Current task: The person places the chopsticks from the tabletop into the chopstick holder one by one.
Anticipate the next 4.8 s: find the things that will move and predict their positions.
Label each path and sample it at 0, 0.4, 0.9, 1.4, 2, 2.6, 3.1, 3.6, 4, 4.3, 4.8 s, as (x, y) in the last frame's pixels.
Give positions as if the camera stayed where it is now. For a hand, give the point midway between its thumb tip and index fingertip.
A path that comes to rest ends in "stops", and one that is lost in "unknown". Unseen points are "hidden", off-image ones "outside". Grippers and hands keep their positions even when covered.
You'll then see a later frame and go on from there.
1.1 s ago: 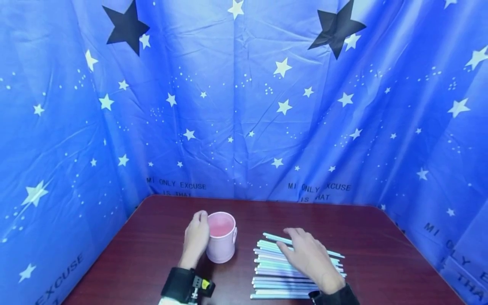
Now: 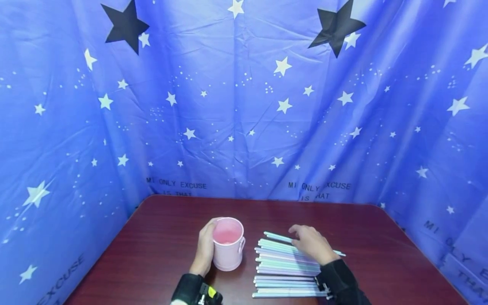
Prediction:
green chopstick: (304, 243) (303, 245) (301, 244) (292, 210) (270, 204) (251, 220) (248, 215) stops
blue chopstick: hidden hidden hidden hidden hidden hidden (303, 245) (303, 245) (303, 247) (304, 247) (297, 234)
right hand: (294, 239) (295, 243) (295, 243) (293, 211) (274, 206) (256, 222) (283, 223) (294, 240) (295, 247) (297, 245) (295, 234)

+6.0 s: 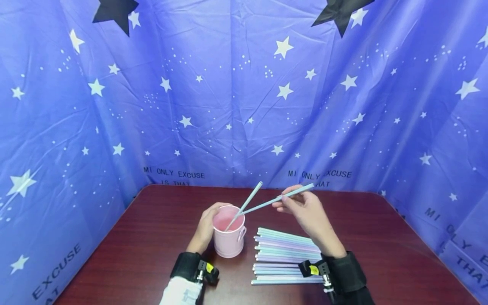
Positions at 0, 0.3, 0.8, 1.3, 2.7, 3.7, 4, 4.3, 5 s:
blue chopstick: (275, 200) (255, 213) (250, 216) stops
green chopstick: hidden hidden (298, 237) (298, 237) (286, 197) (252, 213) stops
right hand: (286, 197) (268, 208) (273, 219) (284, 235) (296, 188) (282, 192) (281, 202) (282, 228) (293, 240)

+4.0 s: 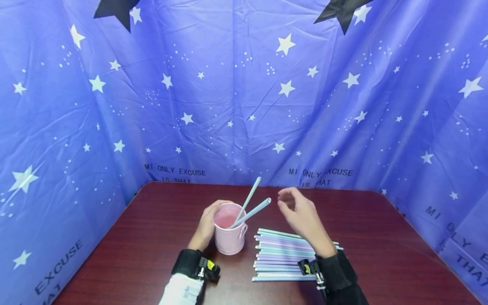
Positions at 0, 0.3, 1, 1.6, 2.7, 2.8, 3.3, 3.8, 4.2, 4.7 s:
green chopstick: (299, 236) (299, 236) (300, 238) (293, 224) (271, 194) (266, 197) (248, 212) stops
right hand: (282, 200) (283, 225) (293, 237) (291, 223) (284, 191) (284, 190) (283, 202) (285, 242) stops

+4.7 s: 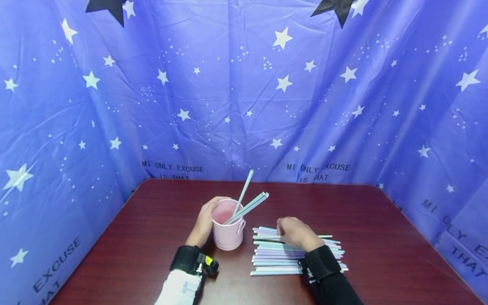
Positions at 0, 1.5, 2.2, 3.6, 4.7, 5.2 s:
green chopstick: (293, 237) (277, 187) (245, 204) (245, 204) (245, 204) hidden
blue chopstick: hidden hidden hidden (297, 236) (285, 198) (275, 182)
right hand: (286, 237) (289, 183) (276, 190) (282, 239) (290, 184) (298, 172)

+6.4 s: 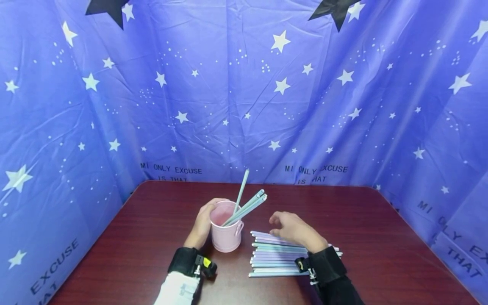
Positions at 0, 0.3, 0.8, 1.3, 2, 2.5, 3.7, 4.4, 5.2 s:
purple chopstick: (292, 238) (292, 238) (291, 242) (284, 222) (287, 184) (257, 196) hidden hidden hidden
purple chopstick: hidden hidden hidden (292, 242) (292, 242) (292, 242) (293, 243) (293, 245) (291, 205)
right hand: (273, 230) (276, 240) (279, 242) (278, 220) (301, 177) (280, 187) (274, 246) (277, 245) (298, 193)

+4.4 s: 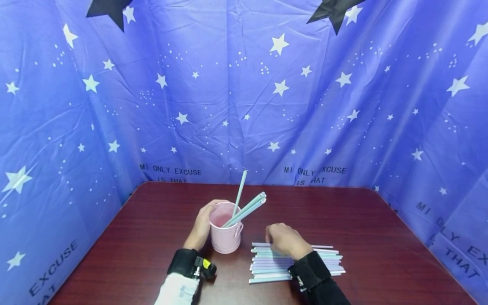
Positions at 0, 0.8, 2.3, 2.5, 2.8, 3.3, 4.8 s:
purple chopstick: (292, 246) (290, 205) (245, 207) stops
pink chopstick: hidden (294, 248) (294, 248) (294, 248) (295, 248) (295, 247) (277, 190)
right hand: (276, 245) (297, 193) (264, 224) (266, 242) (274, 251) (275, 250) (303, 183)

